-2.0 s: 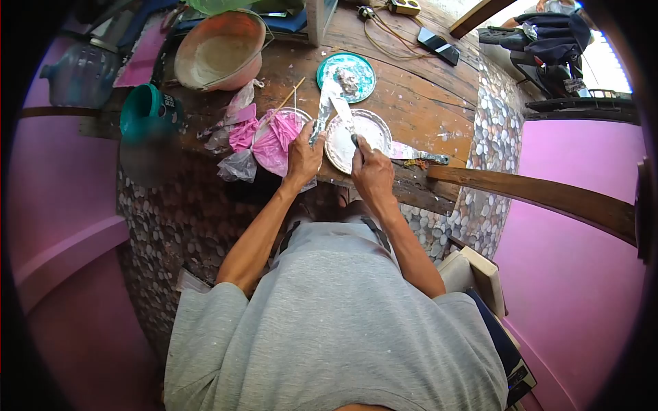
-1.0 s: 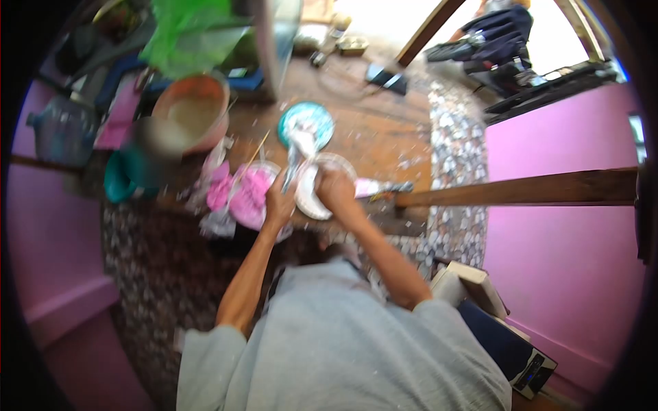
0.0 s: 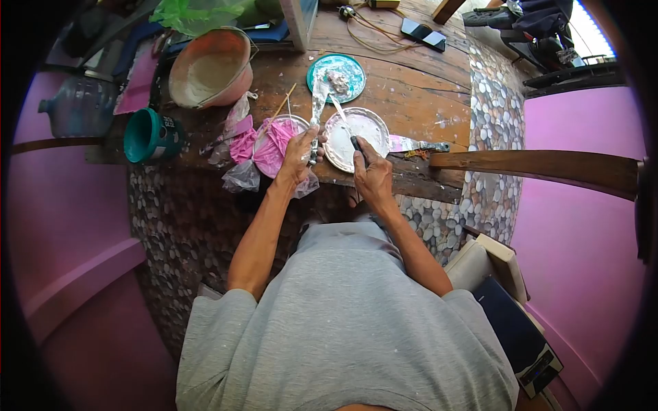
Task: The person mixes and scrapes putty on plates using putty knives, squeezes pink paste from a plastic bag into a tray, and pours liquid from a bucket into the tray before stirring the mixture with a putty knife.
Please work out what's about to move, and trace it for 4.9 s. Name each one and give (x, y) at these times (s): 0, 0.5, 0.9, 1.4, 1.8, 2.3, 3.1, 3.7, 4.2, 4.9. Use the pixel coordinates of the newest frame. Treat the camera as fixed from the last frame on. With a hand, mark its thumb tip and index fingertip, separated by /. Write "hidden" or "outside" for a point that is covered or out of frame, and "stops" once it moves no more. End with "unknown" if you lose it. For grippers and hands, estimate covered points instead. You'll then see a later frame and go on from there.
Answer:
wide putty knife with white-smeared handle: (317, 113) (319, 116) (321, 116) (325, 118) (316, 115) (319, 120) (317, 119) (317, 110) (313, 119) (317, 126)
narrow putty knife with black handle: (347, 125) (341, 122) (341, 123) (344, 105) (353, 111) (350, 105) (337, 115) (348, 121) (352, 102) (351, 105)
left hand: (314, 127)/(323, 131) (318, 132)/(323, 136) (319, 133)/(322, 138) (321, 132)/(325, 137) (312, 128)/(323, 128) (314, 132)/(324, 132) (308, 129)/(324, 135) (317, 131)/(321, 137) (315, 139)/(311, 143) (318, 149)/(313, 146)
right hand: (359, 153)/(361, 138) (352, 144)/(350, 132) (352, 143)/(350, 134) (351, 125)/(349, 117) (366, 134)/(363, 121) (359, 123)/(357, 115) (343, 136)/(343, 126) (358, 150)/(358, 132) (365, 123)/(364, 111) (355, 126)/(361, 113)

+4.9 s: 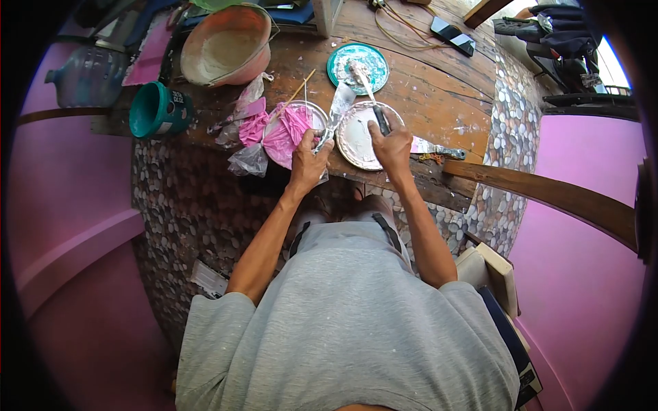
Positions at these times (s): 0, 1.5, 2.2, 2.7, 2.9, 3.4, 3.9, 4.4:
wide putty knife with white-smeared handle: (334, 118) (361, 98) (350, 93) (336, 92) (335, 91) (337, 90) (336, 83) (336, 84)
narrow putty knife with black handle: (373, 101) (390, 103) (396, 112) (380, 91) (386, 80) (378, 81) (381, 86) (382, 102)
left hand: (332, 143)/(327, 138) (362, 113)/(353, 106) (351, 105)/(344, 101) (335, 101)/(330, 88) (332, 100)/(330, 87) (331, 102)/(331, 92) (331, 97)/(328, 81) (326, 98)/(332, 107)
right hand: (375, 123)/(382, 111) (397, 119)/(402, 110) (403, 126)/(410, 118) (392, 110)/(397, 89) (391, 109)/(398, 90) (387, 109)/(389, 93) (394, 120)/(400, 97) (390, 130)/(397, 113)

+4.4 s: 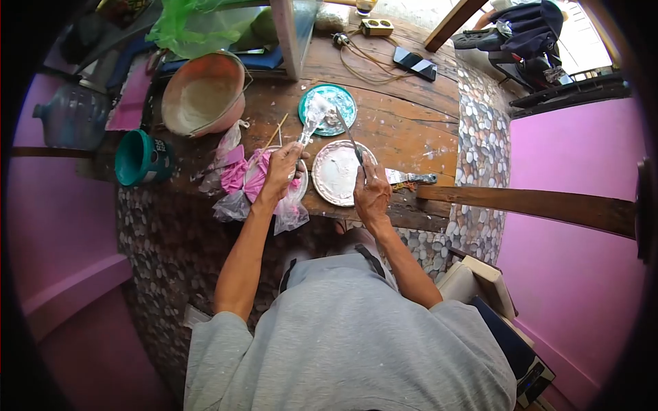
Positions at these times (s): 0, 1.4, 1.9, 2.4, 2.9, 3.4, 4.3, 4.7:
wide putty knife with white-smeared handle: (308, 129) (347, 187) stops
narrow putty knife with black handle: (352, 142) (360, 185) stops
left hand: (300, 145)/(306, 152) (347, 195)/(342, 190) (284, 270)/(287, 271) (304, 330)/(303, 333) (307, 327)/(305, 331) (251, 346)/(254, 351) (146, 302)/(150, 308) (92, 201)/(96, 204)
right hand: (361, 169)/(366, 152) (368, 212)/(370, 199) (409, 175)/(410, 174) (416, 159)/(419, 157) (375, 166)/(378, 168) (222, 230)/(225, 225) (192, 172)/(195, 167) (183, 169)/(190, 164)

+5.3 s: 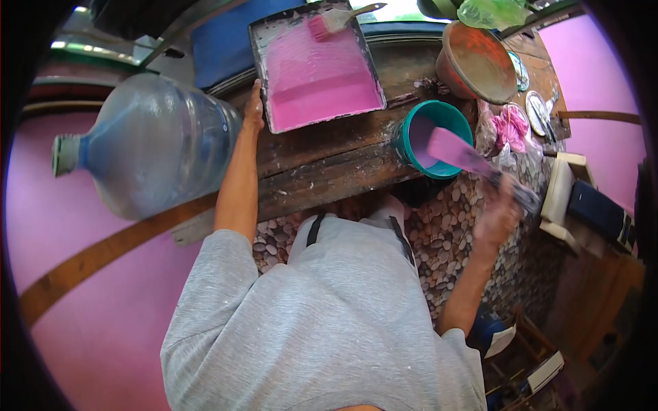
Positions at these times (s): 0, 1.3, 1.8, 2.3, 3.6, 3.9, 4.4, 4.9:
pink-coated putty knife: (481, 167) (339, 110) (301, 125) (294, 127) (358, 103) (368, 100) (365, 97) (359, 124)
left hand: (258, 82)/(271, 86) (264, 99)/(275, 96) (262, 98)/(276, 96) (264, 98)/(276, 97) (265, 95)/(274, 93) (264, 97)/(274, 93) (265, 87)/(276, 86) (266, 82)/(276, 83)
right hand: (508, 180)/(504, 173) (331, 111)/(336, 108) (297, 125)/(301, 118) (291, 127)/(295, 122) (350, 104)/(355, 102) (360, 100)/(364, 103) (362, 98)/(369, 98) (373, 128)/(371, 129)

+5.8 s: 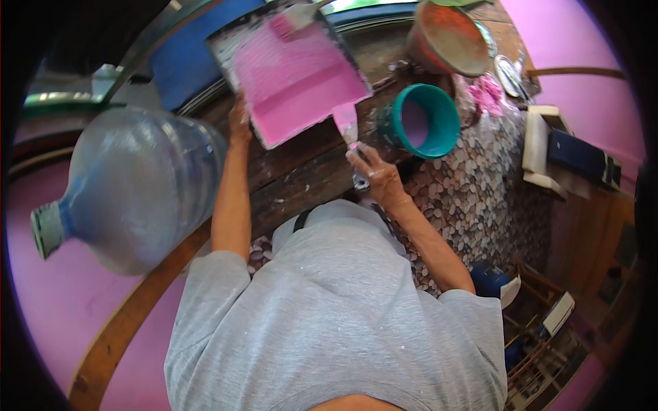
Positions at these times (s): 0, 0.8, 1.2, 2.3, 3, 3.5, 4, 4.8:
pink-coated putty knife: (352, 144) (493, 131) (478, 125) (474, 111) stops
clear plastic bag of pink paste: (491, 95) (491, 95) (491, 95) (491, 95) (501, 104) (504, 96) (539, 87) (450, 97)
left hand: (241, 94)/(244, 89) (236, 93)/(240, 91) (281, 114)/(262, 112) (346, 174)/(338, 170) (389, 144)/(378, 133) (446, 133)/(442, 117) (468, 126)/(461, 110) (492, 125)/(473, 103)
right hand: (367, 168)/(350, 152) (509, 154)/(500, 150) (495, 143)/(486, 138) (490, 108)/(490, 110) (511, 108)/(510, 106) (519, 99)/(519, 98) (559, 92)/(559, 90) (504, 92)/(502, 85)

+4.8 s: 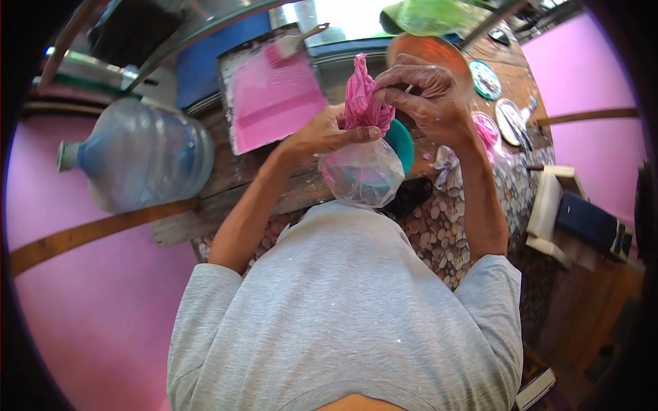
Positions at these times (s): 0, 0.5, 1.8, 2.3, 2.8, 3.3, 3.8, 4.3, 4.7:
clear plastic bag of pink paste: (365, 118) (309, 140) (292, 152) (302, 151) (303, 155) (306, 155) (305, 158) (304, 160) (313, 150)
left hand: (381, 139)/(381, 121) (303, 147)/(314, 143) (269, 157)/(277, 157) (245, 145)/(277, 160) (247, 145)/(279, 152) (259, 149)/(280, 150) (266, 159)/(278, 159) (275, 158)/(288, 161) (285, 158)/(294, 158)
right hand: (383, 98)/(378, 90) (286, 115)/(285, 108) (264, 160)/(270, 152) (279, 156)/(281, 146) (286, 160)/(286, 146) (293, 162)/(288, 151) (289, 167)/(287, 157) (272, 167)/(279, 160) (285, 156)/(287, 148)

